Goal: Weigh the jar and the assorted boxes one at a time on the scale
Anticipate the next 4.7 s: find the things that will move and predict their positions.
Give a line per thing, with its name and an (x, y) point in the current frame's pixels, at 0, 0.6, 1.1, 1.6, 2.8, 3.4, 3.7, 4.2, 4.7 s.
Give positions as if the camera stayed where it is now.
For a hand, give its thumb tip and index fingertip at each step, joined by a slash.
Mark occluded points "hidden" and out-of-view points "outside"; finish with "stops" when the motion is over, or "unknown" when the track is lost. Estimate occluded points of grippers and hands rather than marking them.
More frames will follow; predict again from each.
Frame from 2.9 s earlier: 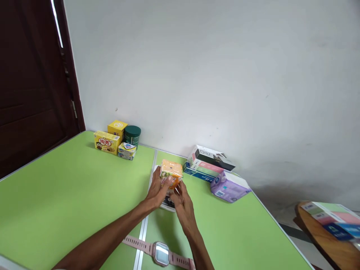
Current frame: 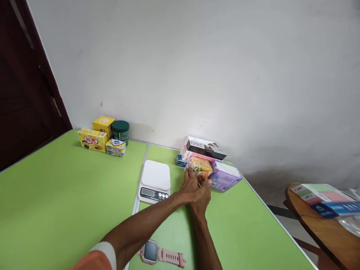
white and yellow soap box: (116, 148) (116, 148) (116, 147) (115, 156) (159, 168) stops
left hand: (211, 181)/(190, 167) (110, 155)/(99, 146) (112, 157)/(106, 148) (110, 159)/(107, 152) (152, 179)/(150, 165) (133, 168)/(132, 165) (132, 170)/(132, 169) (144, 177)/(137, 159) (153, 176)/(150, 166)

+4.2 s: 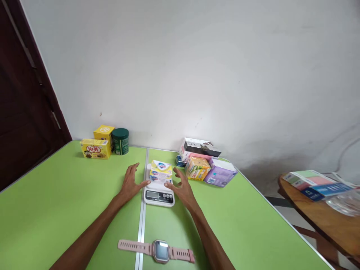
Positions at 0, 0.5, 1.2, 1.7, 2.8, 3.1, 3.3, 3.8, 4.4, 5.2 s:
white and yellow soap box: (161, 173) (162, 170) (228, 193) (228, 188) stops
long yellow snack box: (95, 149) (95, 149) (95, 149) (95, 149) (98, 149) (100, 155) (100, 166) (156, 167) (159, 170) (187, 172)
left hand: (148, 180)/(140, 164) (157, 178)/(153, 169) (221, 202)/(213, 188) unknown
right hand: (166, 182)/(173, 169) (163, 179)/(169, 171) (235, 202)/(228, 190) (242, 200)/(244, 193) (105, 164)/(114, 152) (106, 169)/(114, 153) (107, 183)/(117, 164) (167, 182)/(172, 168) (185, 187)/(184, 180) (200, 187)/(206, 175)

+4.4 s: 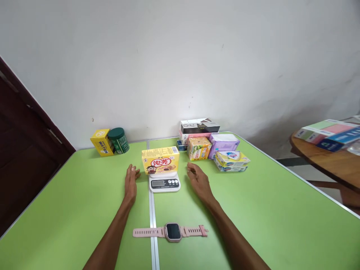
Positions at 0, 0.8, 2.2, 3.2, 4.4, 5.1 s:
long yellow snack box: (160, 161) (183, 157) (206, 160) stops
pink smartwatch: (173, 232) (173, 232) (176, 229) (149, 229) (170, 234) (162, 222)
left hand: (132, 168)/(132, 164) (175, 177)/(165, 159) (173, 242)/(172, 230) (108, 215)/(132, 194) unknown
right hand: (188, 171)/(186, 164) (199, 168)/(204, 155) (193, 176)/(191, 168) (122, 224)/(113, 196) (152, 215)/(130, 213) unknown

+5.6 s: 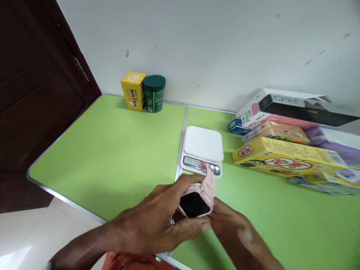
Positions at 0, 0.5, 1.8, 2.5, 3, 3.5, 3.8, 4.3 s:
pink smartwatch: (196, 202) (204, 220) (194, 214) stops
dark green jar: (154, 93) (154, 93) (172, 98) (217, 123) (214, 124) (214, 124) (216, 123) outside
left hand: (207, 228)/(205, 184) (198, 227)/(202, 208) (179, 112)/(161, 97) (219, 147)/(200, 116) (174, 133)/(169, 123) (197, 141)/(179, 119) (226, 137)/(209, 110) (344, 218)/(342, 172)
right hand: (237, 220)/(200, 204) (308, 198)/(264, 188) (212, 80)/(190, 91) (265, 131)/(231, 125) unknown

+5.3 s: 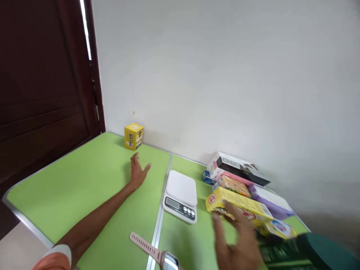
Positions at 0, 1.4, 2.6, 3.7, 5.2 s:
dark green jar: (309, 255) (309, 255) (309, 255) (309, 255) outside
yellow cube box: (134, 137) (149, 160) (189, 172) (197, 179) (268, 235)
left hand: (151, 165)/(141, 153) (148, 180)/(142, 162) (156, 171)/(153, 166) (202, 195)/(191, 167) outside
right hand: (213, 218)/(228, 204) (152, 178)/(155, 175) (203, 205)/(202, 197) (207, 216)/(227, 201) outside/(329, 255)

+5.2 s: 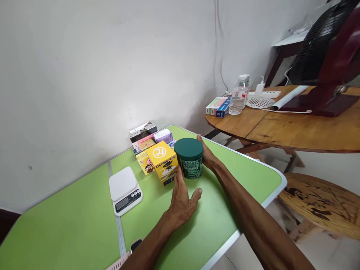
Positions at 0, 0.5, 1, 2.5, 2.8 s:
dark green jar: (189, 157) (207, 195) (110, 179) (115, 176) (116, 176)
left hand: (201, 191)/(181, 166) (216, 224)/(184, 181) (123, 189)/(105, 177) (106, 192)/(98, 185) (124, 181)/(106, 173)
right hand: (199, 133)/(184, 145) (222, 187)/(202, 186) (122, 176)/(119, 171) (132, 175)/(134, 172) (129, 178)/(131, 169)

